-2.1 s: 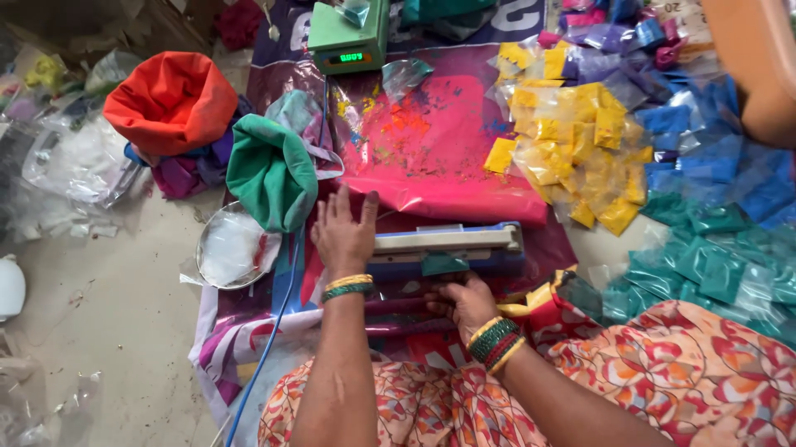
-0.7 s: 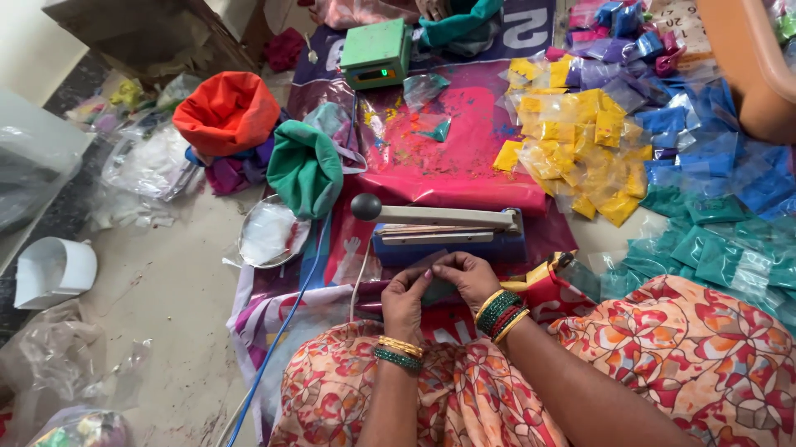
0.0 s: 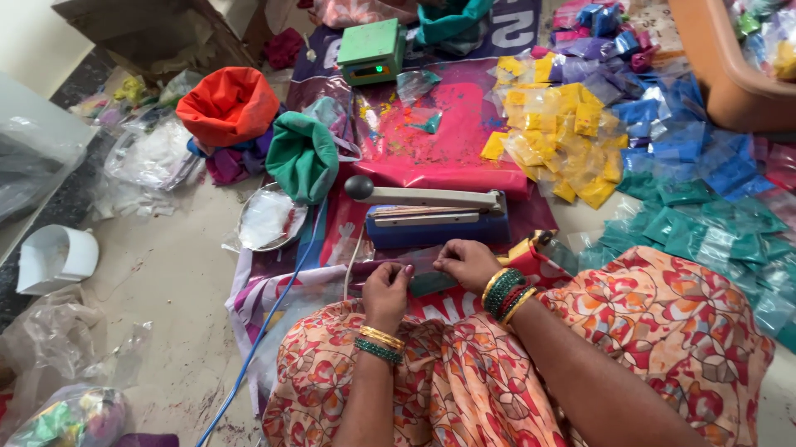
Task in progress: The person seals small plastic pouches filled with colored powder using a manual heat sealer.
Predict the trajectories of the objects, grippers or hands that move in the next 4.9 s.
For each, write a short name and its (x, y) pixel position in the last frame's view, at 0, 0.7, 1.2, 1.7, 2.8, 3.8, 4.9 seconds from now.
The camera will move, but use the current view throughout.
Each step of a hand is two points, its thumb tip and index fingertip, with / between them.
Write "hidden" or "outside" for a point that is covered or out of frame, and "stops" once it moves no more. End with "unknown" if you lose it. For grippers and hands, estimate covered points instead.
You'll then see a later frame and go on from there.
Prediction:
blue heat sealer with grey lever: (435, 206) (435, 206) (435, 206) (435, 206) (435, 206) (409, 209) (421, 218)
small pouch of teal powder: (425, 122) (425, 122) (425, 122) hidden (406, 264) (409, 240) (424, 239)
left hand: (409, 267)/(407, 274) (330, 296)/(319, 297) (343, 304)/(330, 302) (341, 307)/(325, 305) (390, 270)/(388, 266) (364, 161)/(336, 149) (375, 178)/(351, 190)
right hand: (437, 263)/(440, 264) (588, 197)/(598, 176) (425, 144)/(423, 135) (421, 131)/(419, 127) (411, 251)/(404, 238) (415, 243)/(415, 244) (443, 250)/(446, 252)

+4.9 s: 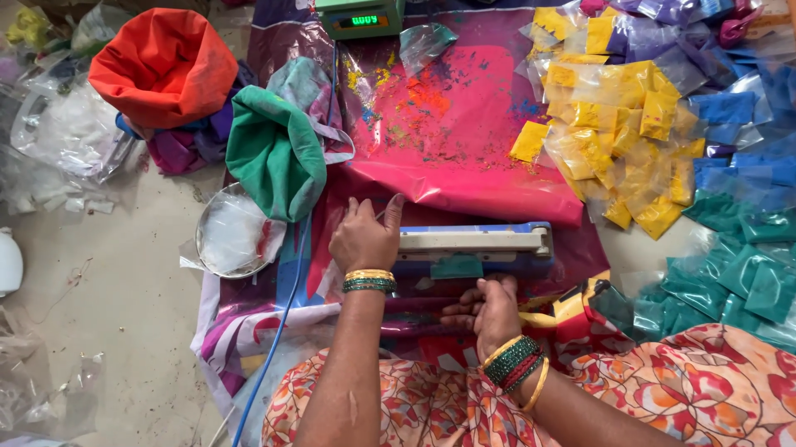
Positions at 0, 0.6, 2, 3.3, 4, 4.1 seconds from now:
small pouch of teal powder: (456, 264) (457, 260) (446, 325) (435, 329) hidden hidden
left hand: (398, 197)/(366, 205) (346, 211)/(327, 194) (431, 319)/(431, 316) (423, 334)/(425, 333) (491, 377)/(478, 356) (493, 377)/(478, 357)
right hand: (481, 282)/(483, 281) (485, 265)/(468, 271) (447, 315)/(446, 314) (443, 337)/(437, 327) (658, 258)/(701, 236) (633, 255)/(666, 234)

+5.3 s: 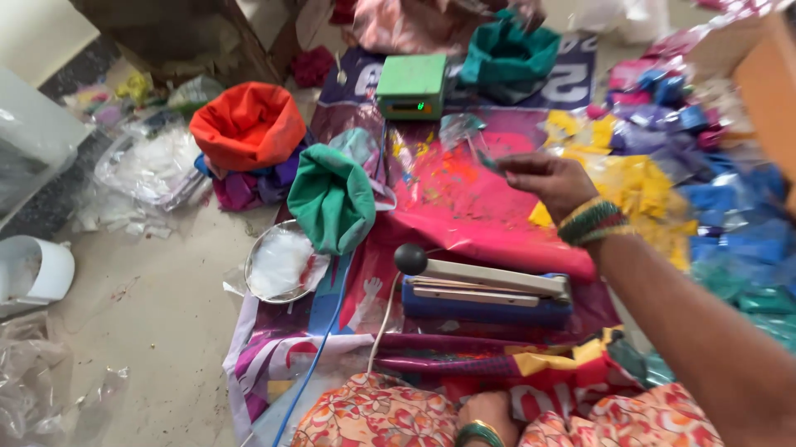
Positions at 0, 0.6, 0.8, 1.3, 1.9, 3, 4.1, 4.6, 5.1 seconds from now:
small pouch of teal powder: (486, 158) (494, 359) (504, 351) (504, 348) (498, 330) (466, 311) (490, 305) stops
right hand: (512, 185)/(504, 166) (525, 353)/(522, 328) (532, 342)/(529, 333) (534, 341)/(531, 335) (501, 354)/(495, 340) (478, 321)/(474, 314) (490, 345)/(490, 325) (490, 341)/(489, 322) (503, 311)/(496, 315)

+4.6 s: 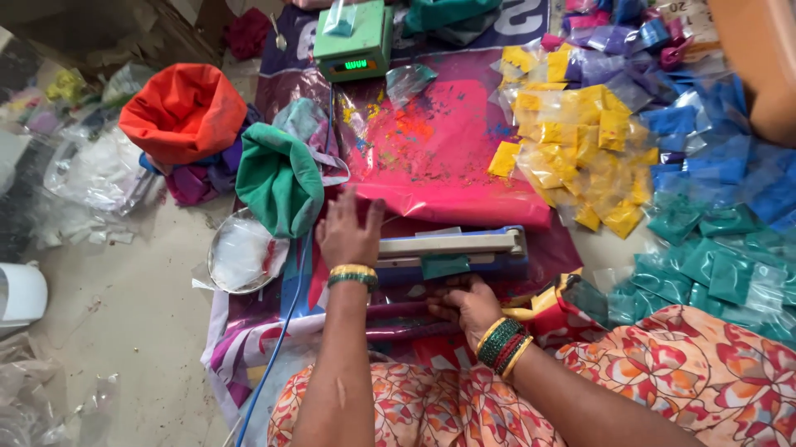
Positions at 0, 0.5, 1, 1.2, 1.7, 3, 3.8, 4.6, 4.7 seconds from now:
small pouch of teal powder: (445, 264) (445, 264) (442, 264) (442, 267) (421, 317) (437, 320) (441, 314) stops
left hand: (377, 205)/(343, 190) (424, 263)/(428, 272) (430, 263)/(427, 265) (430, 270)/(426, 268) (408, 319)/(407, 314) (409, 312)/(414, 308) (436, 326)/(435, 323) (407, 313)/(409, 308) (399, 313)/(403, 306)
right hand: (449, 299)/(447, 281) (455, 270)/(451, 273) (460, 266)/(454, 266) (456, 269)/(452, 266) (431, 302)/(430, 303) (454, 321)/(451, 282) (455, 313)/(450, 295) stops

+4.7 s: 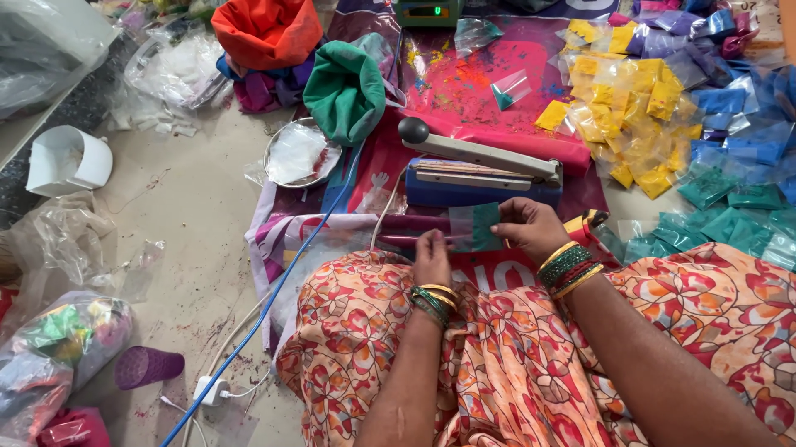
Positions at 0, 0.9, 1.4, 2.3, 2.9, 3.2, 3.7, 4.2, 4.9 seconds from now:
small pouch of teal powder: (475, 227) (485, 218) (476, 212) (465, 235) (468, 224) (471, 213) stops
left hand: (436, 231)/(437, 231) (384, 232)/(415, 204) (398, 226)/(429, 212) (449, 218)/(446, 218) (445, 215)/(442, 215) (451, 206)/(447, 205) (458, 198)/(453, 200) (455, 190)/(454, 192) (426, 114)/(412, 103)
right hand: (493, 229)/(494, 217) (502, 218)/(505, 206) (497, 215)/(500, 202) (482, 226)/(477, 227) (484, 220)/(481, 221) (491, 209)/(488, 209) (494, 207)/(494, 205) (494, 204)/(492, 201) (481, 215)/(476, 212)

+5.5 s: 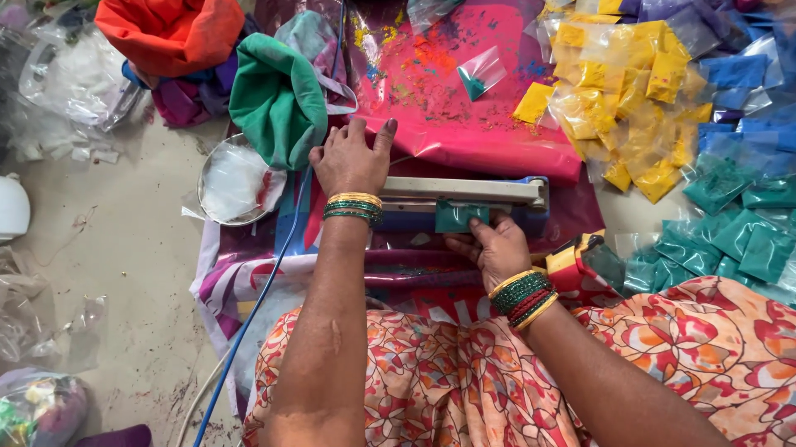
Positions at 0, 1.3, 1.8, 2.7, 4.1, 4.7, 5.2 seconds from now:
small pouch of teal powder: (461, 216) (464, 217) (452, 224) (450, 265) (452, 256) (449, 258) (444, 274)
left hand: (394, 123)/(362, 129) (403, 211)/(394, 213) (436, 225)/(434, 221) (426, 276)/(427, 272) stops
right hand: (474, 218)/(469, 212) (475, 223)/(474, 214) (461, 230)/(460, 219) (463, 269)/(459, 261) (471, 255)/(474, 245) (468, 261)/(470, 253) (461, 280)/(457, 269)

